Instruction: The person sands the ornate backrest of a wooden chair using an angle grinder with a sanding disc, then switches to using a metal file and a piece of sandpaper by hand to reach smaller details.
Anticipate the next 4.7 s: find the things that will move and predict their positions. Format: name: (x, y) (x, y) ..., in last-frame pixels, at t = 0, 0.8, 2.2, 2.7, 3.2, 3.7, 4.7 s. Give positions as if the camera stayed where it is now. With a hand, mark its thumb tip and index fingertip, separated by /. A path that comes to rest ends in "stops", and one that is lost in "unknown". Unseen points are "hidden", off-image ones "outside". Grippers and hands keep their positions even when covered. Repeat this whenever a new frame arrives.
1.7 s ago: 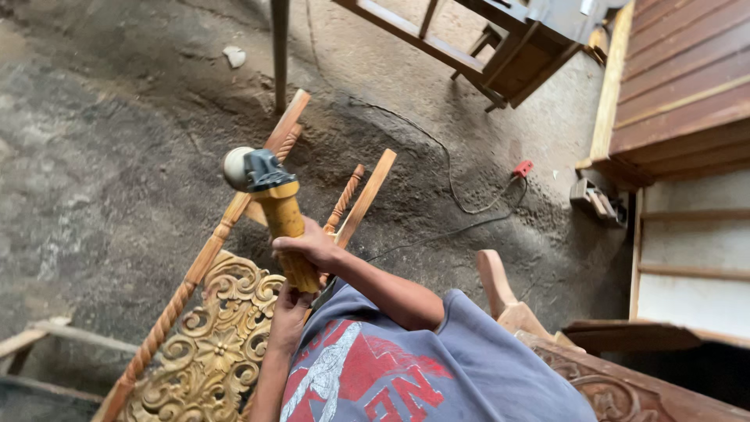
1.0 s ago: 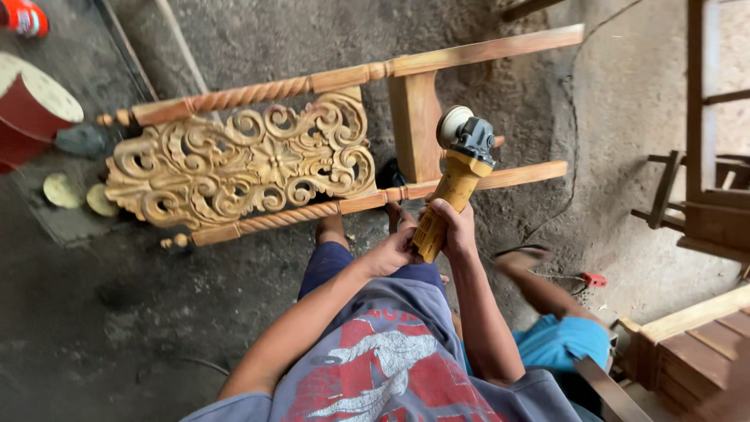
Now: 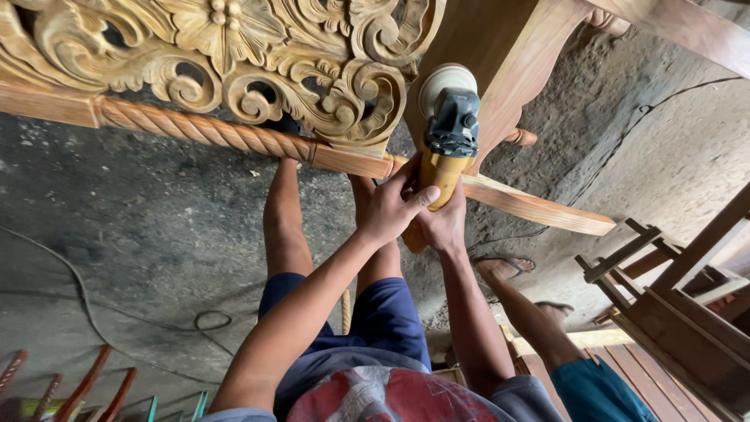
yellow angle grinder with sanding disc: (445, 162) (441, 154) (439, 151) (454, 159) (450, 157) (468, 155) (463, 154)
left hand: (435, 190)/(423, 150) (429, 180)/(419, 144) (425, 178)/(420, 143) (442, 187)/(431, 146) (445, 188)/(435, 145) (464, 185)/(445, 137) (459, 183)/(438, 135)
right hand: (408, 192)/(429, 166) (403, 183)/(426, 161) (403, 179)/(429, 153) (415, 183)/(442, 158) (417, 184)/(442, 153) (439, 183)/(466, 154) (440, 182)/(459, 152)

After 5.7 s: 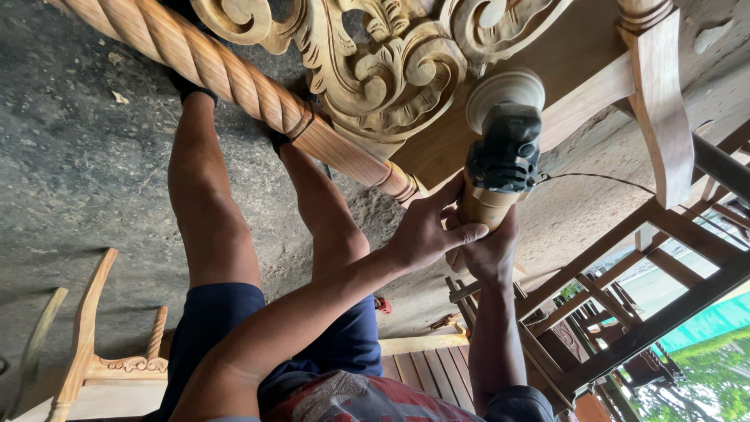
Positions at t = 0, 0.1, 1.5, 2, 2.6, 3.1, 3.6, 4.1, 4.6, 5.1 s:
yellow angle grinder with sanding disc: (493, 197) (495, 199) (494, 202) (481, 215) (472, 184) (469, 184) (469, 189) (471, 191) (470, 216) (501, 216)
left hand: (485, 233)/(469, 169) (486, 235)/(472, 169) (494, 237)/(473, 172) (486, 254)/(465, 192) (489, 209)/(465, 159) (484, 205)/(453, 153) (477, 216)/(450, 162) (471, 223)/(457, 161) (475, 239)/(455, 186) (517, 237)/(493, 210)
right hand: (447, 218)/(475, 190) (449, 217)/(479, 190) (454, 222)/(479, 197) (433, 243)/(443, 220) (412, 207)/(421, 197) (409, 206)/(421, 195) (412, 207)/(424, 196) (414, 212)/(424, 198) (421, 239)/(419, 229) (501, 254)/(454, 225)

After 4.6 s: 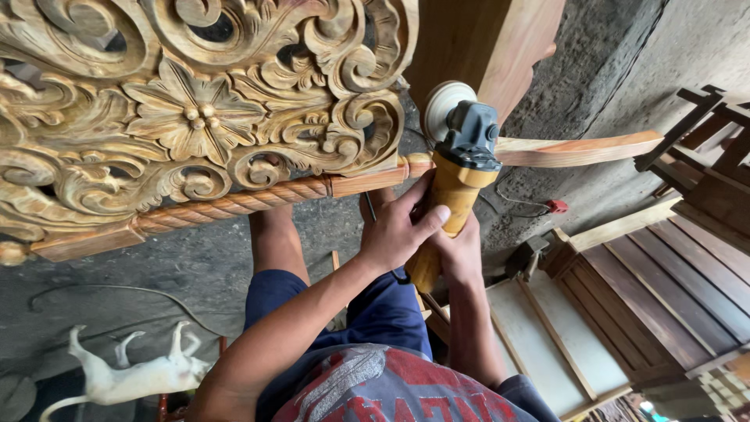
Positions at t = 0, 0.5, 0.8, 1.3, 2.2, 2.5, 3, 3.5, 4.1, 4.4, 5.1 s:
yellow angle grinder with sanding disc: (457, 182) (493, 161) (494, 158) (487, 162) (447, 160) (441, 160) (452, 160) (446, 157) (464, 147) (469, 142) (487, 142)
left hand: (447, 212)/(432, 169) (502, 180)/(488, 155) (511, 173)/(494, 163) (507, 164)/(487, 163) (471, 169)/(444, 162) (462, 163)/(433, 156) (477, 168)/(445, 160) (469, 163)/(440, 161) (480, 151)/(468, 149) (483, 144)/(471, 144) (500, 149)/(493, 142)
right hand: (425, 219)/(435, 202) (505, 193)/(461, 185) (509, 180)/(465, 181) (501, 181)/(466, 183) (457, 174)/(425, 163) (453, 173)/(422, 160) (463, 176)/(432, 161) (456, 171)/(424, 160) (471, 156)/(438, 155) (478, 153)/(444, 152) (498, 155)/(463, 159)

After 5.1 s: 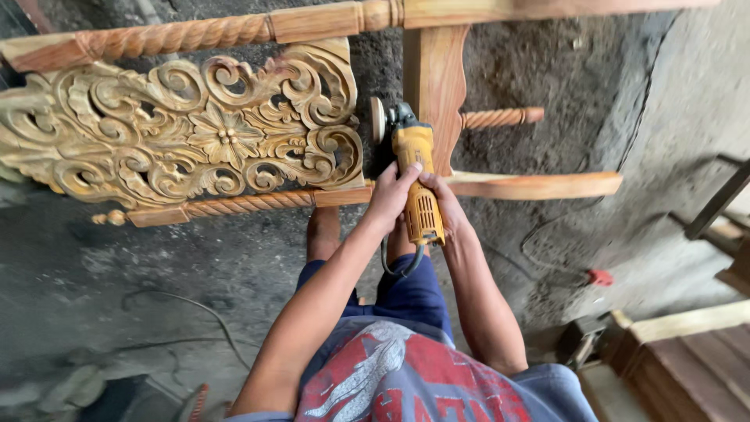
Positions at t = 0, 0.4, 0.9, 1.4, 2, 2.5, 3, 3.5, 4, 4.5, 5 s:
yellow angle grinder with sanding disc: (416, 162) (421, 151) (420, 146) (423, 145) (424, 138) (422, 140) (419, 144) (415, 156) (414, 160) (419, 164) (415, 168)
left hand: (417, 164)/(421, 162) (422, 153)/(422, 152) (421, 147)/(426, 149) (421, 149)/(428, 147) (420, 142)/(432, 143) (419, 143)/(429, 145) (416, 146)/(428, 148) (411, 158)/(421, 162) (414, 158)/(418, 160) (420, 166)/(426, 166) (413, 172)/(420, 172)
right hand: (425, 172)/(405, 177) (436, 162)/(417, 167) (435, 151)/(420, 161) (436, 150)/(425, 163) (433, 143)/(429, 164) (430, 145)/(426, 160) (426, 150)/(423, 165) (425, 162)/(412, 174) (428, 166)/(412, 174) (431, 172)/(413, 177) (423, 179)/(409, 189)

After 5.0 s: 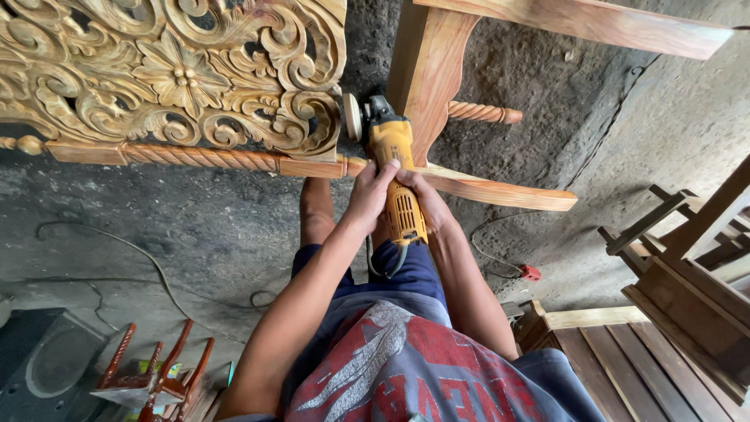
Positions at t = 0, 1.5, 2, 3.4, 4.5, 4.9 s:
yellow angle grinder with sanding disc: (395, 157) (393, 159) (381, 139) (387, 124) stops
left hand: (393, 162)/(399, 161) (401, 164)/(396, 166) (389, 142)/(377, 143) (390, 127)/(389, 131) (390, 128)/(393, 129) (389, 124)/(393, 121)
right hand: (402, 170)/(385, 176) (399, 172)/(374, 168) (391, 155)/(367, 146) (395, 142)/(371, 139) (397, 140)/(375, 141) (399, 137)/(380, 135)

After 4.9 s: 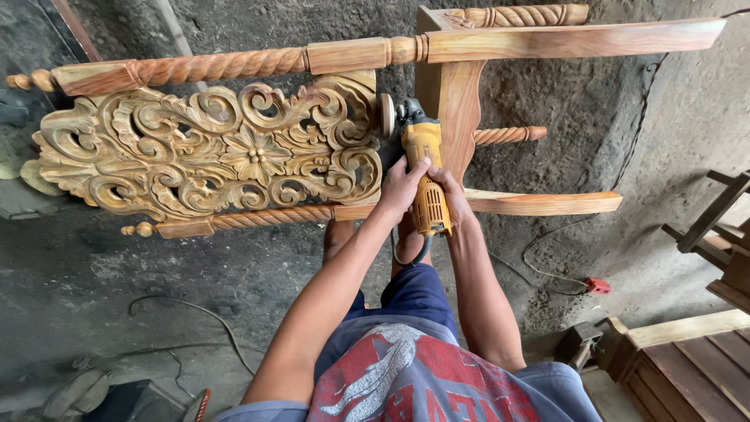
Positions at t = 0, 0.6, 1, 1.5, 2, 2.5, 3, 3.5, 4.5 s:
yellow angle grinder with sanding disc: (424, 157) (424, 165) (429, 173) (419, 170) (417, 162) (421, 164) (430, 174) (423, 168) (419, 172)
left hand: (425, 159)/(427, 156) (424, 167)/(427, 168) (431, 175)/(431, 177) (424, 170)/(419, 176) (419, 162)/(422, 166) (422, 164)/(423, 168) (437, 176)/(435, 174) (428, 170)/(427, 170) (418, 176)/(422, 174)
right hand: (435, 168)/(417, 170) (433, 176)/(415, 180) (436, 186)/(415, 186) (427, 181)/(404, 181) (425, 173)/(403, 176) (430, 172)/(410, 174) (436, 189)/(418, 185) (429, 181)/(411, 179) (425, 186)/(406, 188)

